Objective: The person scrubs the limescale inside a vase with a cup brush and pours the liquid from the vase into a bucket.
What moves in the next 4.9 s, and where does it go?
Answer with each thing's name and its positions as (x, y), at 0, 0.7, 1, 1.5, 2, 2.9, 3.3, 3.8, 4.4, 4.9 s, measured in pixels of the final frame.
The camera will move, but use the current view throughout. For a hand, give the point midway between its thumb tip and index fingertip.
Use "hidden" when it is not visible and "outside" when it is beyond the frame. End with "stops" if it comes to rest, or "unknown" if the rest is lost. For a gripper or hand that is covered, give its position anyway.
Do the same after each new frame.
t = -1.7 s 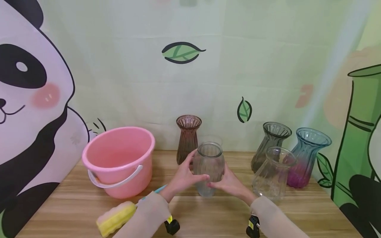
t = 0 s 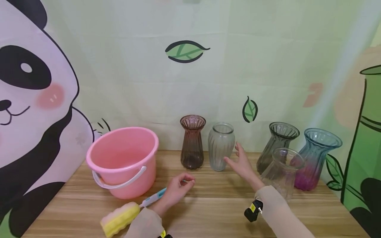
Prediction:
clear flared glass vase: (281, 175) (281, 175) (281, 175) (280, 176) (280, 176) (256, 184) (235, 189) (208, 188) (200, 192) (199, 192)
left hand: (192, 176) (194, 181) (198, 183) (214, 185) (234, 187) (242, 183) (227, 185) (203, 184) (194, 188) (191, 189)
right hand: (225, 147) (256, 156) (291, 153) (278, 166) (273, 165) (248, 174) (230, 179) (205, 179) (197, 181) (198, 181)

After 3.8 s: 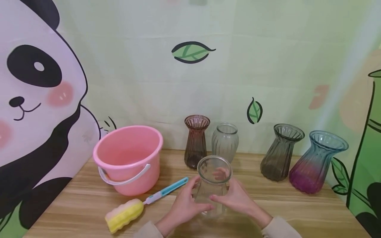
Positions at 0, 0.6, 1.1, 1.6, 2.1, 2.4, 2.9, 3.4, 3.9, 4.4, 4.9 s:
clear flared glass vase: (211, 187) (203, 191) stops
yellow sponge cup brush with blue handle: (145, 202) (145, 202) (145, 202) (144, 202) (144, 202) (143, 202) (151, 193) (149, 192) (152, 167) (148, 141) (176, 151)
left hand: (206, 183) (197, 187) (194, 188) (183, 174) (185, 178) (185, 178) (188, 161) (173, 144) (130, 130) (94, 122) (137, 118)
right hand: (209, 178) (200, 180) (201, 180) (207, 185) stops

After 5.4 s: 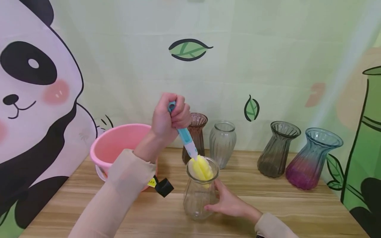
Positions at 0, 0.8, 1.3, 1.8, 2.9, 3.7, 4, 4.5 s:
yellow sponge cup brush with blue handle: (191, 149) (203, 180) (202, 180) (203, 169) (203, 180) (201, 172) (200, 155) (200, 165)
left hand: (175, 108) (202, 142) (201, 143) (202, 130) (201, 143) (200, 132) (197, 114) (196, 127)

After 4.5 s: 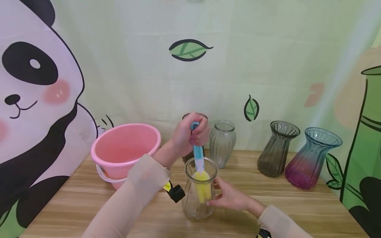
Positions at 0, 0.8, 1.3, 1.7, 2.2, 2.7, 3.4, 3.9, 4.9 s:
yellow sponge cup brush with blue handle: (199, 165) (202, 180) (203, 163) (203, 159) (205, 181) (203, 181) (201, 155) (203, 180) (202, 174)
left hand: (196, 127) (203, 142) (203, 123) (201, 118) (206, 144) (202, 142) (199, 114) (203, 142) (200, 134)

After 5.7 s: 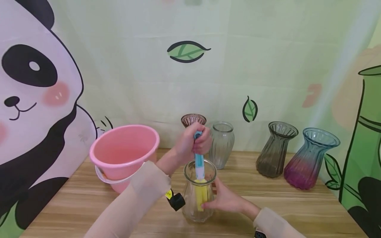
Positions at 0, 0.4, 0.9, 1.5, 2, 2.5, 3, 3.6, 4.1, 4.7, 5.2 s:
yellow sponge cup brush with blue handle: (200, 173) (201, 182) (200, 182) (192, 158) (181, 150) (139, 150) (141, 180) (147, 193) (142, 202) stops
left hand: (198, 134) (200, 145) (199, 144) (178, 120) (152, 113) (94, 107) (161, 134) (185, 158) (179, 167) (180, 174) (185, 162)

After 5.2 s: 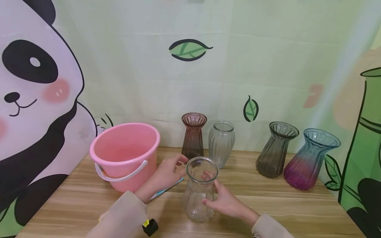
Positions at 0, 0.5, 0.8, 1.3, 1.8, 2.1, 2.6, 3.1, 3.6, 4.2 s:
clear flared glass vase: (199, 190) (200, 189) (200, 190) (199, 189) (196, 180) (192, 155) (181, 137) (179, 125) (170, 120) (178, 123)
left hand: (186, 161) (140, 144) (113, 138) (99, 140) (100, 142) (100, 141) (99, 141) (99, 142) (98, 141) (99, 136)
right hand: (199, 180) (200, 183) (199, 184) (199, 184) (196, 176) (194, 157) (185, 139) (179, 124) (173, 121) (178, 126)

